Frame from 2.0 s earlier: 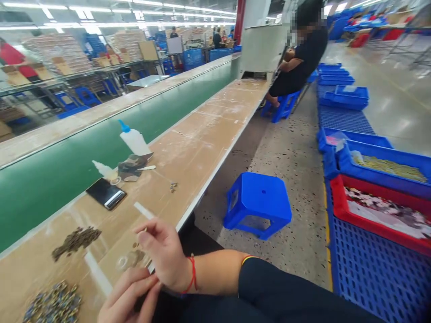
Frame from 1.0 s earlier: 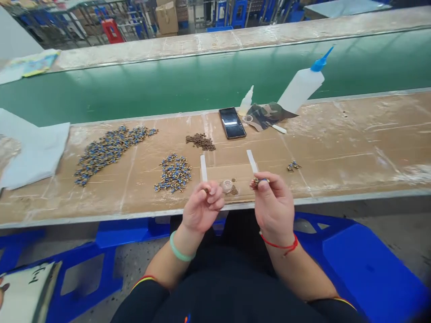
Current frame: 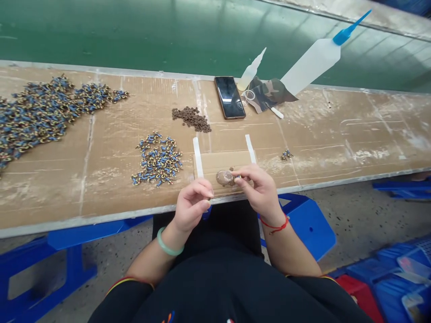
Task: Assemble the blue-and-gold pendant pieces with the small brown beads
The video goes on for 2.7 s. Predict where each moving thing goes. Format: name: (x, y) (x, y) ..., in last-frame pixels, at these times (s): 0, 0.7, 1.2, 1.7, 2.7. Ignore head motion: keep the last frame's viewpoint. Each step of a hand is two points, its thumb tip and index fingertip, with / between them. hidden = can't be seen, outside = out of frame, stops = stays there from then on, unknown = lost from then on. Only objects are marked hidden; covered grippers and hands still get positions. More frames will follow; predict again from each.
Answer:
blue-and-gold pendant piece: (233, 178) (233, 180) (235, 178) (254, 189) (228, 176)
small brown bead: (209, 198) (210, 198) (210, 195) (245, 197) (200, 195)
left hand: (210, 203)/(210, 201) (210, 202)/(211, 200) (210, 197)/(209, 195) (244, 201)/(242, 197) (200, 196)/(198, 192)
right hand: (235, 178)/(229, 177) (234, 178)/(228, 179) (236, 176)/(232, 175) (261, 188)/(242, 187) (231, 174)/(226, 175)

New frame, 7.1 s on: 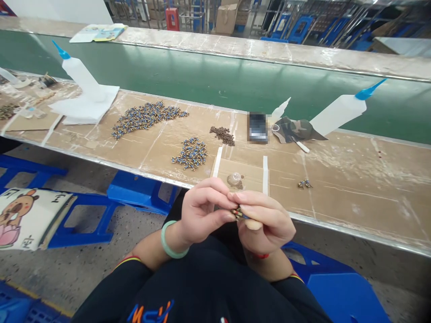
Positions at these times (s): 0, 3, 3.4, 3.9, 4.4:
blue-and-gold pendant piece: (240, 214) (247, 193) (245, 197) (243, 200) (295, 193)
left hand: (239, 221)/(236, 215) (238, 224)/(242, 173) (232, 234)/(241, 183) (238, 234)/(246, 187) (180, 174)/(185, 171)

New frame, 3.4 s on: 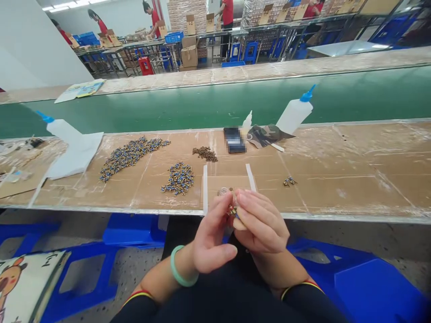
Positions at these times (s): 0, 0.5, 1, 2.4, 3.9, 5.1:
blue-and-gold pendant piece: (234, 212) (234, 215) (290, 191) hidden hidden hidden
blue-and-gold pendant piece: hidden hidden hidden hidden (232, 221) (256, 202)
left hand: (232, 255)/(228, 198) (239, 253)/(234, 201) (175, 200)/(179, 196) (158, 196)/(161, 197) (230, 216)/(223, 229) (206, 170)/(208, 172)
right hand: (235, 219)/(228, 218) (238, 223)/(232, 219) (293, 193)/(294, 188) (284, 196)/(280, 194) (228, 220)/(223, 218) (251, 201)/(249, 198)

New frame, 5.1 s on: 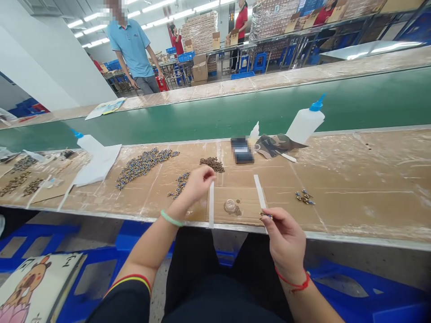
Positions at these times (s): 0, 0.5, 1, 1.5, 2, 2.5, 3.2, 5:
blue-and-gold pendant piece: (266, 216) (260, 211) (264, 211) (274, 205) (272, 199) (264, 199) (247, 201) (267, 205)
small brown bead: hidden hidden hidden (260, 238) (266, 237) (244, 222) (215, 201) (214, 215)
left hand: (214, 179)/(216, 181) (263, 230)/(252, 232) (262, 240)/(249, 239) (265, 243)/(255, 245) (268, 242)/(267, 242) (271, 247)/(264, 245) (212, 201)/(217, 207) (211, 216)/(213, 217)
right hand: (260, 215)/(258, 211) (253, 212)/(255, 205) (259, 213)/(259, 208) (271, 206)/(270, 205) (276, 199)/(273, 198) (271, 197)/(264, 196) (251, 201)/(249, 197) (265, 205)/(267, 203)

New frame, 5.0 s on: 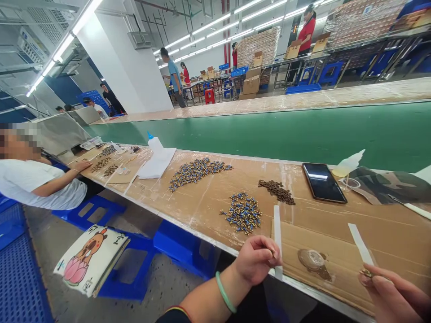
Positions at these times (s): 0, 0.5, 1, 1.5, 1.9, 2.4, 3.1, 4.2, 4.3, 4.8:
blue-and-gold pendant piece: (367, 274) (371, 279) (336, 277) (338, 279) (339, 278) (342, 279) (355, 280) (380, 322) outside outside
small brown bead: (275, 256) (272, 258) (278, 268) (280, 271) (282, 271) (285, 273) (286, 271) (352, 312) (347, 314) (338, 318)
left hand: (274, 257)/(269, 255) (273, 255)/(266, 257) (280, 270)/(274, 270) (282, 276)/(279, 275) (281, 277)/(279, 274) (286, 279)/(284, 278) (286, 275)/(282, 274) outside/(347, 312) outside/(338, 309) outside/(318, 310)
right hand: (366, 274)/(364, 269) (359, 270)/(350, 268) (333, 274)/(328, 271) (338, 277)/(329, 273) (340, 276)/(333, 276) (343, 278)/(333, 275) (349, 277)/(341, 275) outside/(353, 308) outside/(353, 311) outside/(348, 315)

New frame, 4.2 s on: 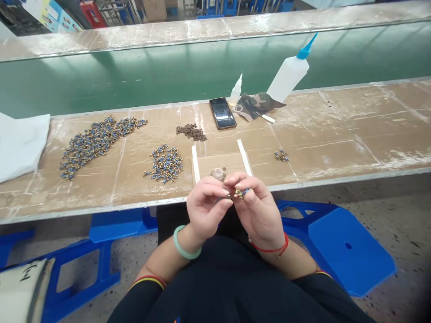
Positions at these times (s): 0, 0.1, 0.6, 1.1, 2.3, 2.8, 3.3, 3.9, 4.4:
blue-and-gold pendant piece: (240, 193) (238, 196) (231, 204) (230, 206) (228, 198) (233, 196) (230, 195) (232, 185) (233, 181)
small brown bead: (230, 196) (228, 199) (222, 206) (223, 207) (221, 201) hidden hidden hidden hidden
left hand: (229, 203)/(228, 198) (225, 207)/(224, 200) (222, 212)/(216, 207) (221, 213)/(218, 208) (222, 206)/(222, 199) unknown
right hand: (244, 194)/(233, 193) (242, 198)/(231, 195) (234, 207)/(226, 200) (233, 209)/(226, 203) (227, 200)/(223, 197) (227, 199)/(226, 193) (227, 198)/(225, 194) (228, 186)/(224, 185) (231, 184)/(227, 182)

